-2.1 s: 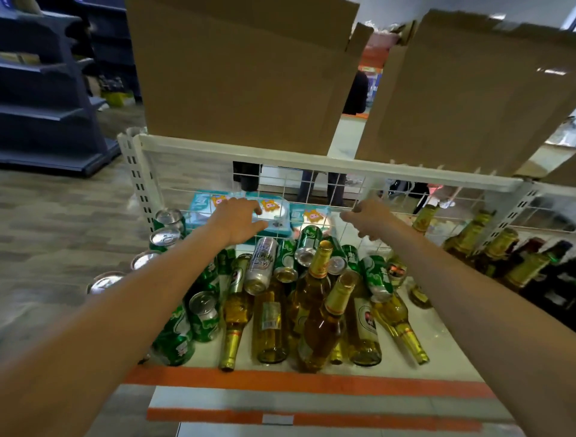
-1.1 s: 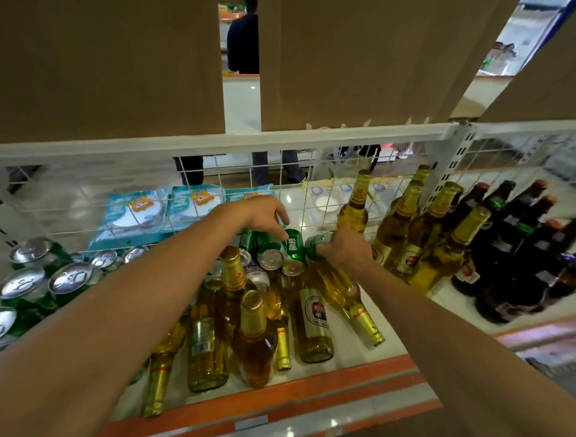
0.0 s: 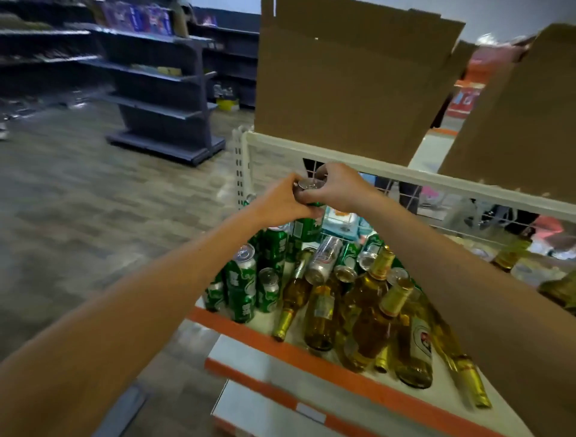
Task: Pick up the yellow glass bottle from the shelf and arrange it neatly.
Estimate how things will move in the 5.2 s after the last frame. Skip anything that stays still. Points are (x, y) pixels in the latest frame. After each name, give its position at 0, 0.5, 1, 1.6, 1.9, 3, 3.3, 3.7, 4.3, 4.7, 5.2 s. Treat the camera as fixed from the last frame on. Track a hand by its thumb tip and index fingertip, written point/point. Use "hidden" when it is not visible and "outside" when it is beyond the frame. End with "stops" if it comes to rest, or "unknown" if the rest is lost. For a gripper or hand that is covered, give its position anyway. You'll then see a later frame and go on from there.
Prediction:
green beer can: (308, 214) (275, 254) (270, 259) (267, 263) (271, 259) stops
yellow glass beer bottle: (450, 347) (450, 347) (450, 347) (450, 347) (450, 347) (450, 347) (463, 335) (500, 326) (514, 309) (512, 311) (523, 307)
left hand: (322, 214)/(308, 189) (290, 250)/(267, 221) (286, 258)/(263, 229) (288, 253)/(273, 220) (302, 241)/(293, 217) (509, 295)/(506, 291) (469, 333)/(469, 326) (490, 347)/(481, 310) (515, 323)/(495, 307) (487, 317)/(481, 306) (471, 355)/(442, 337)
right hand: (297, 197)/(316, 188) (326, 219)/(333, 207) (331, 227)/(339, 216) (361, 205)/(374, 210) (390, 208)/(400, 225) (481, 352)/(494, 351) (462, 370)/(473, 371) (526, 338)/(544, 348) (532, 279)/(548, 275) (531, 277)/(537, 271) (497, 282)/(493, 278)

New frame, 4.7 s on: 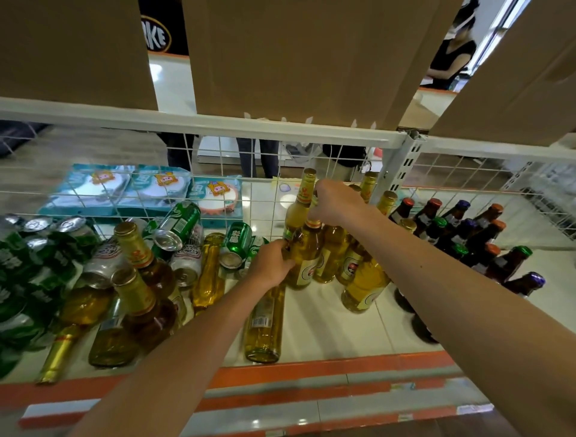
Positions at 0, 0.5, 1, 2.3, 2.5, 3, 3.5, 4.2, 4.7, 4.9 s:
yellow glass beer bottle: (265, 324) (265, 324) (261, 318) (332, 276) (339, 266) stops
green beer can: (253, 253) (253, 253) (253, 253) (253, 253) (253, 253) (253, 253) (267, 259) (268, 280) (274, 291) (273, 296)
left hand: (295, 259)/(293, 250) (282, 303)/(262, 293) (283, 315)/(263, 312) (342, 303)/(322, 275) (342, 287)/(330, 270) (274, 295)/(276, 292) (251, 308)/(252, 302) (266, 307)/(262, 291) (273, 317)/(264, 301) (273, 324)/(269, 308)
right hand: (314, 211)/(319, 204) (283, 226)/(284, 222) (276, 284)/(285, 287) (329, 255)/(342, 245) (348, 248)/(360, 242) (288, 273)/(294, 274) (267, 280)/(261, 257) (273, 268)/(265, 264) (268, 287)/(280, 269) (270, 294)/(281, 275)

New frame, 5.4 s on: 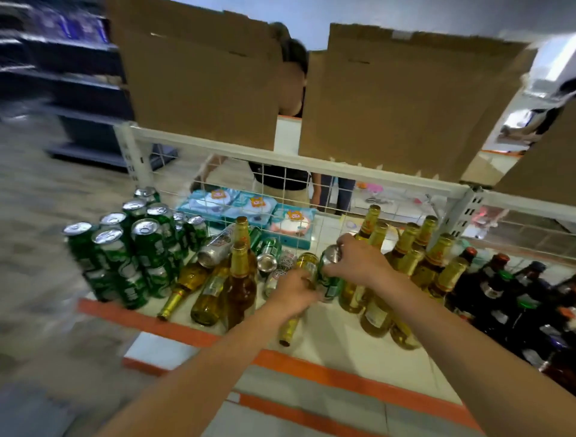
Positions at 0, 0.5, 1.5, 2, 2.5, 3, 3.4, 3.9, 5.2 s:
green beer can: (329, 273) (216, 190) (176, 179) (168, 199) (158, 198) (161, 200) stops
green beer can: (268, 254) (268, 254) (268, 254) (268, 254) (268, 254) (268, 254) (268, 254) (268, 254) (223, 197)
left hand: (322, 295)/(319, 282) (219, 202)/(195, 161) (180, 179)/(175, 157) (171, 201)/(174, 189) (170, 202)/(156, 194) (199, 178)/(196, 183) (246, 213)/(247, 213) (247, 222)/(248, 221) (217, 200)/(231, 170)
right hand: (322, 268)/(336, 249) (190, 174)/(224, 140) (190, 173)/(207, 170) (190, 180)/(206, 178) (193, 182)/(208, 178) (216, 181)/(232, 180) (275, 206)/(291, 205) (272, 228)/(284, 228) (210, 192)/(217, 185)

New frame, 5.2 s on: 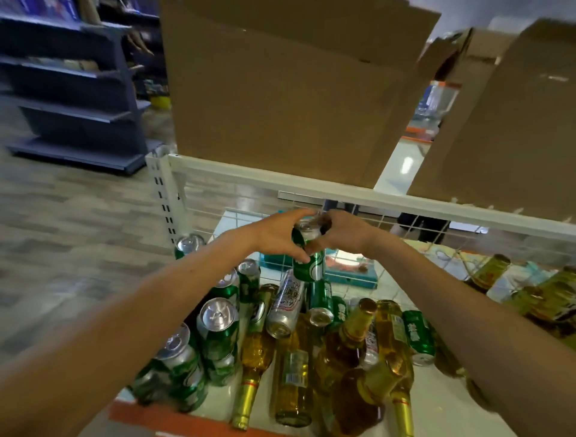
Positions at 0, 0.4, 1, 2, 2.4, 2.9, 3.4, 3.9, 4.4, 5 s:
green beer can: (308, 250) (259, 239) (248, 251) stops
yellow glass beer bottle: (360, 401) (360, 401) (360, 401) (360, 401) (360, 401) (353, 401) outside outside outside outside
yellow glass beer bottle: (394, 347) (394, 347) (394, 347) (394, 347) (394, 347) (394, 347) (394, 347) (394, 347) (394, 347) (395, 359)
left hand: (310, 261)/(315, 214) (261, 246)/(268, 210) (257, 253)/(243, 226) (257, 232)/(238, 216) (315, 371)/(312, 350) outside/(337, 400) outside outside/(540, 431) (515, 420)/(504, 397) (398, 360)/(400, 362)
right hand: (304, 253)/(307, 240) (288, 248)/(292, 233) (320, 280)/(324, 284) (364, 299)/(367, 299) (403, 349)/(393, 337) (370, 394)/(372, 374) (555, 421)/(558, 406) outside outside (395, 403)/(400, 416)

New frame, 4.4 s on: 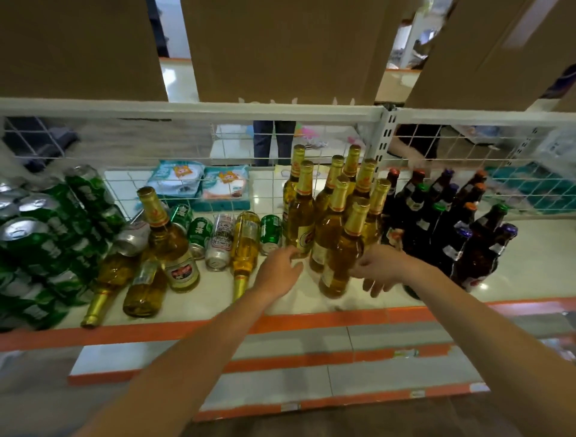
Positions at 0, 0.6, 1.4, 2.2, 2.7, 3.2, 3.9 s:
yellow glass beer bottle: (245, 248) (241, 252) (280, 247) (288, 243) (288, 243) (288, 243) hidden
yellow glass beer bottle: (170, 248) (170, 248) (170, 248) (170, 248) (167, 247) (254, 274) (281, 271)
left hand: (302, 263)/(302, 252) (235, 250)/(239, 252) (294, 276)/(283, 260) (237, 280)/(241, 279) (186, 276)/(172, 249) (269, 299)/(255, 278) (271, 290)/(272, 277)
right hand: (351, 269)/(360, 279) (229, 280)/(238, 290) (283, 217)/(288, 211) (219, 210)/(226, 198) (143, 221)/(156, 204) (240, 247)/(251, 222) (254, 207)/(256, 197)

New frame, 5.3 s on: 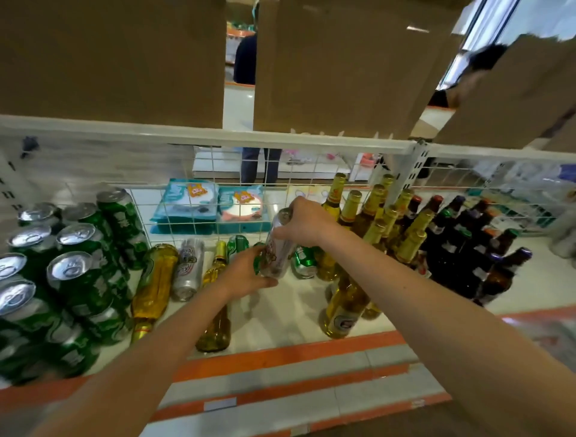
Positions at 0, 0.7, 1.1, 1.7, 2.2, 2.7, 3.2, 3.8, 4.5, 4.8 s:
silver beer can: (277, 245) (554, 228) outside outside outside outside hidden hidden hidden hidden
left hand: (279, 284)/(269, 253) (541, 287)/(505, 239) outside outside outside outside outside (448, 304)/(403, 281) (235, 319)/(215, 308) (191, 316)/(175, 305)
right hand: (271, 232)/(291, 214) outside outside outside outside outside outside (483, 258)/(456, 238) (257, 268)/(258, 260) (204, 273)/(190, 263)

